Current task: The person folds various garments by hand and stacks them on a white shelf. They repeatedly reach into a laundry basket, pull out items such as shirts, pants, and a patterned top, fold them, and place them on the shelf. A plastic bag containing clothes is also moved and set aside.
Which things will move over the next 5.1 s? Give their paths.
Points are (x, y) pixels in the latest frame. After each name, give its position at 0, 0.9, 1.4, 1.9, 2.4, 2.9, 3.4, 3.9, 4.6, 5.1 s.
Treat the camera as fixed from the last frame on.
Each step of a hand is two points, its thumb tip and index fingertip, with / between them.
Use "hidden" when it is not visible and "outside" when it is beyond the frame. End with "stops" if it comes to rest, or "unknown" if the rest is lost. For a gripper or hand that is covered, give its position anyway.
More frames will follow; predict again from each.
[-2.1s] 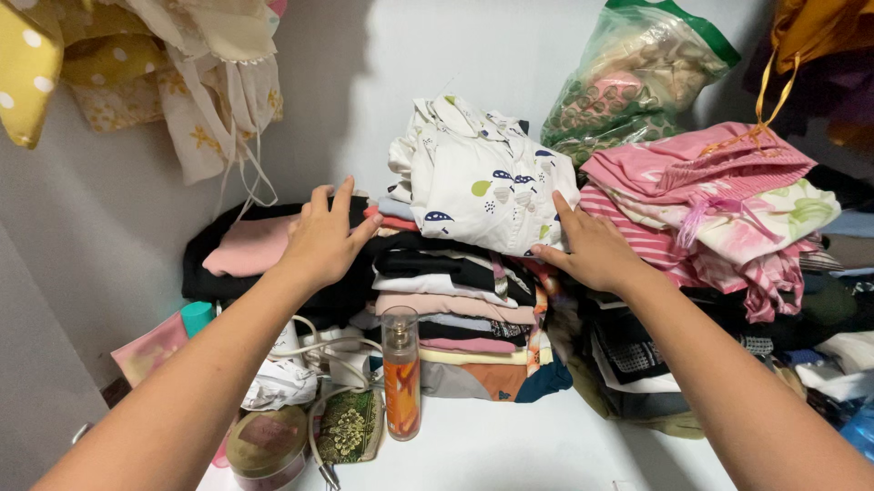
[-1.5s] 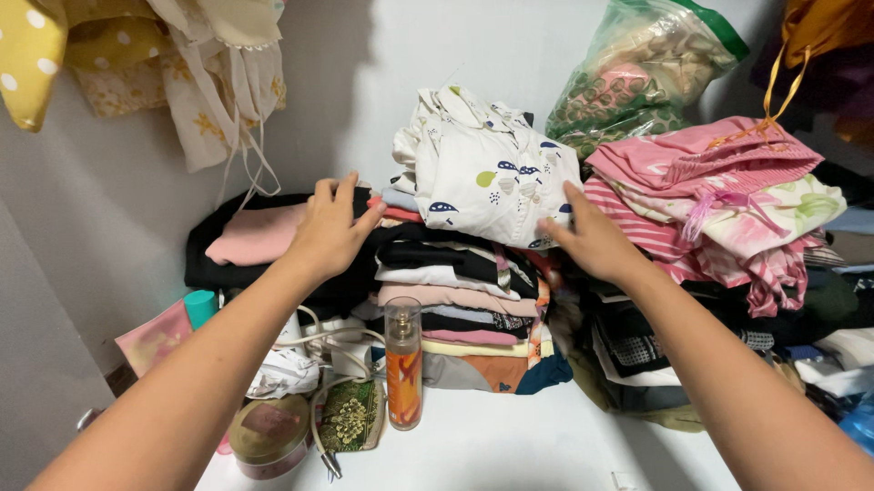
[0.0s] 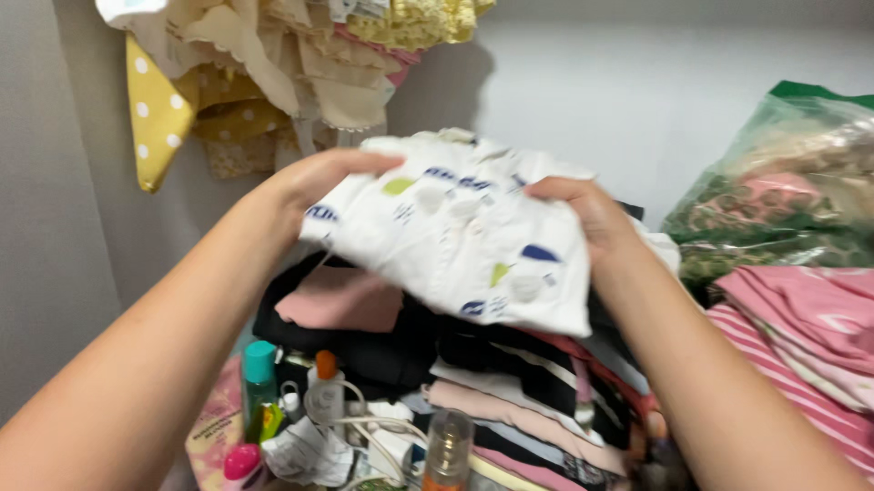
white shirt with blue and green print: (457, 232) (398, 314) (386, 292) stops
bundle of pink clothes: (799, 327) (799, 327) outside outside outside (432, 158) (320, 170) (342, 163) (331, 253) (337, 247)
left hand: (395, 159)/(420, 173) (408, 242)/(403, 240) (769, 268)/(736, 284) (834, 269)/(839, 286) (823, 68)/outside (419, 75)/(450, 90) (320, 154)/(350, 149) (282, 174)/(313, 170) (281, 249)/(283, 220) (329, 249)/(340, 233)
right hand: (530, 193)/(504, 186) (629, 240)/(631, 225) outside (822, 371)/outside outside (506, 218)/(474, 122) (437, 169)/(397, 167) (416, 168)/(402, 173) (380, 251)/(398, 221) (380, 286)/(367, 249)

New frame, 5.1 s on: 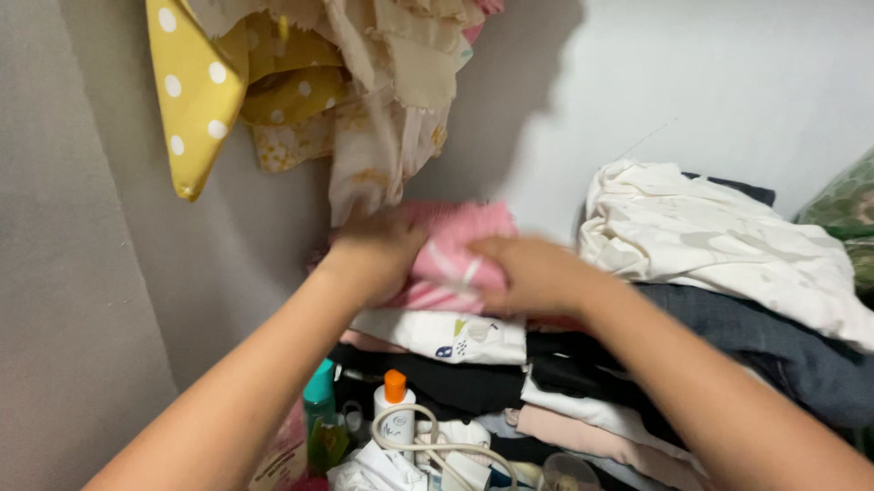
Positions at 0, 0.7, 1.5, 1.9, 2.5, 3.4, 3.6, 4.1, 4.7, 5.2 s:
bundle of pink clothes: (444, 256) (495, 265) hidden hidden hidden hidden hidden hidden hidden hidden
white garment with gray print: (710, 245) (710, 228) (815, 270) outside outside outside outside stops
left hand: (412, 251)/(423, 228) (502, 258)/(477, 209) (765, 196)/(804, 202) outside outside outside outside outside outside outside
right hand: (486, 304)/(461, 252) (773, 302)/(729, 227) outside outside outside outside outside unknown

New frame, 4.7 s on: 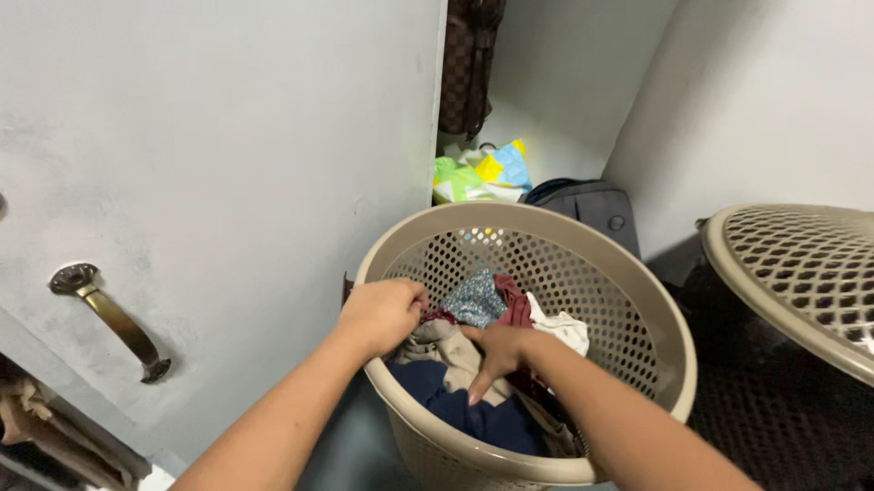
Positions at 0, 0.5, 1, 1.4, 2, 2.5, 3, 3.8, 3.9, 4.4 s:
maroon patterned shirt: (440, 316) hidden hidden hidden hidden hidden outside hidden hidden hidden
khaki shorts: (453, 355) (452, 358) (460, 352) (463, 355) (476, 347) (542, 273) (497, 135) hidden hidden hidden
beige top: hidden hidden hidden hidden hidden (487, 303) (461, 183) hidden hidden hidden
left hand: (417, 309)/(419, 310) (425, 325)/(418, 320) (428, 342)/(416, 333) (419, 354)/(412, 346) (433, 339)/(443, 333) (446, 251)/(446, 244) (465, 94)/(543, 107) unknown
right hand: (477, 408)/(462, 328) (475, 391)/(467, 343) (474, 388)/(461, 344) (475, 384)/(481, 295) (474, 359)/(476, 329) (541, 266)/(544, 236) (723, 136)/(727, 28) unknown

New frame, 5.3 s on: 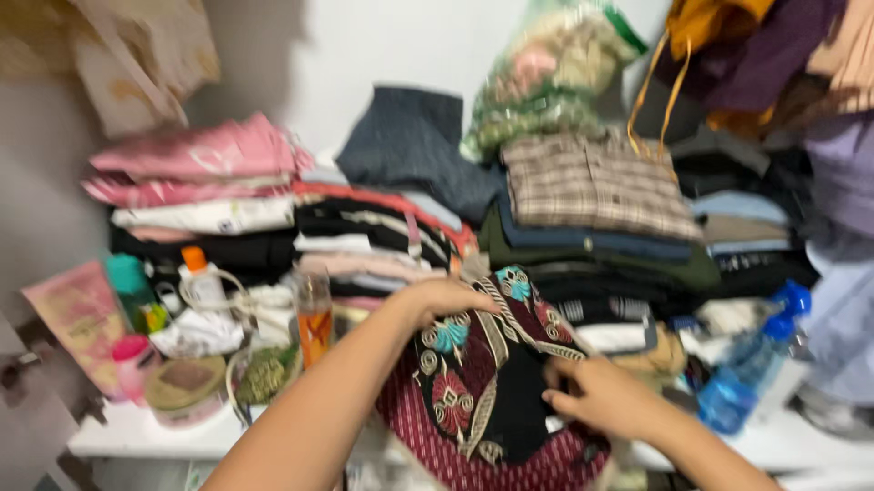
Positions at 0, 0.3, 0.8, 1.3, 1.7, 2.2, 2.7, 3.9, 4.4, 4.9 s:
black top with turquoise embroidery: (492, 368) (504, 237) (388, 181) (273, 160) (221, 147) stops
maroon patterned shirt: (437, 443) (437, 443) (437, 443) (437, 443) (437, 443) (470, 386) (488, 405) (590, 250) (583, 170) (572, 146)
black wallet with white envelopes: (717, 166) (717, 166) (717, 166) (717, 166) (717, 166) (717, 166) (717, 166) (717, 166) (698, 173) (680, 179)
left hand: (500, 311)/(490, 307) (471, 169)/(493, 178) (218, 147)/(282, 177) (179, 121)/(180, 120) (336, 186)/(329, 187) (416, 353)/(411, 349) (462, 328)/(472, 339) (403, 211)/(521, 229) (533, 149)/(558, 155) (564, 105)/(569, 67)
right hand: (545, 402)/(545, 378) (563, 306)/(454, 343) (367, 120)/(352, 129) (300, 133)/(315, 106) (421, 225)/(431, 229) (476, 458)/(481, 389) (579, 449)/(521, 400) (664, 258)/(618, 254) (658, 141)/(636, 133) (694, 179)/(726, 186)

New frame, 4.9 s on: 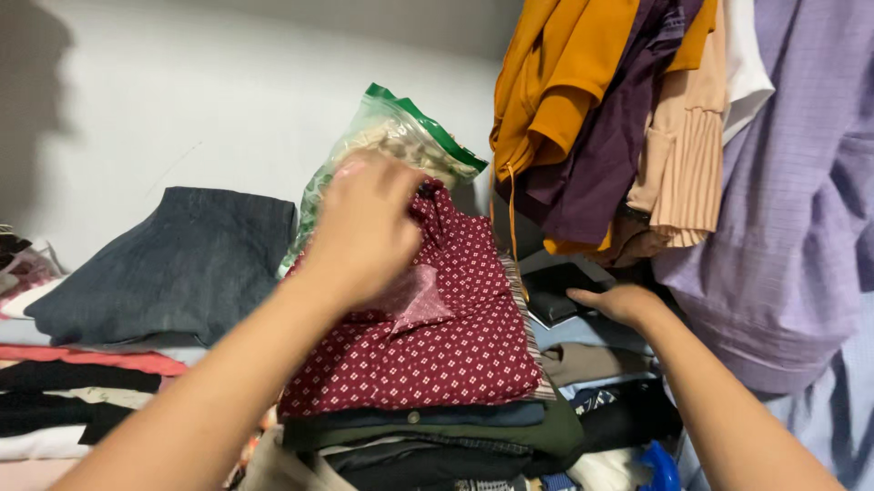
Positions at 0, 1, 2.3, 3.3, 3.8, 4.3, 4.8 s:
khaki shorts: hidden hidden outside outside outside hidden (574, 305)
black wallet with white envelopes: (560, 289) (579, 301) outside outside stops
left hand: (400, 228)/(403, 178) (135, 357)/(154, 351) outside outside unknown
right hand: (573, 293)/(606, 296) (540, 344)/(554, 305) outside outside outside outside/(450, 446) (700, 336)/(629, 294)

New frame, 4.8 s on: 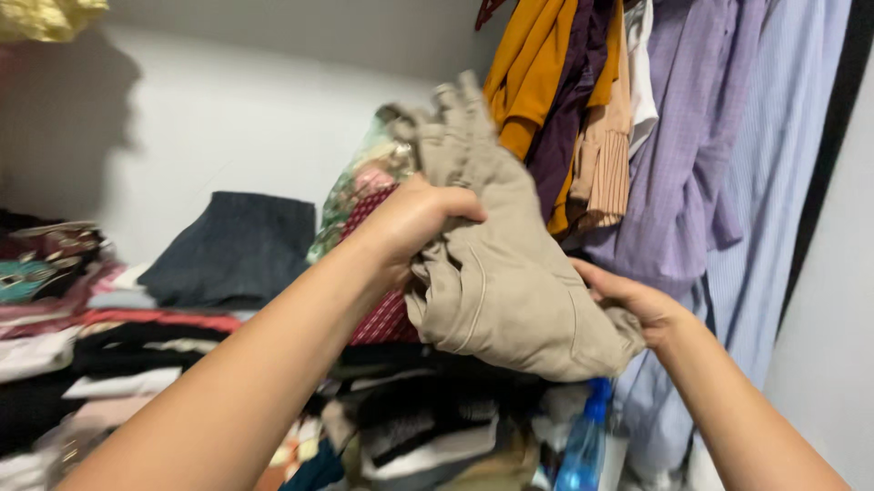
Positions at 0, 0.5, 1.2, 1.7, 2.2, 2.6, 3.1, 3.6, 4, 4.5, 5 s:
khaki shorts: (505, 259) (548, 251) (538, 308) (537, 297) (563, 279) stops
beige top: outside outside outside outside outside outside outside (506, 323) (410, 252) (406, 261) (406, 261)
left hand: (482, 208)/(495, 188) (505, 220)/(506, 229) (509, 266)/(503, 265) (502, 255)/(497, 254) (376, 281)/(363, 264) (331, 472)/outside outside/(405, 490) (331, 268)/(427, 271) (362, 237)/(312, 231) (399, 238)/(401, 214) (369, 209)/(371, 199)
right hand: (582, 283)/(550, 265) (595, 238)/(594, 235) (554, 269)/(554, 255) (538, 271)/(548, 264) (438, 289)/(444, 261) (493, 444)/(508, 450) outside (514, 308)/(481, 305) (457, 248)/(491, 221) (398, 242)/(415, 209) (410, 255)/(423, 225)

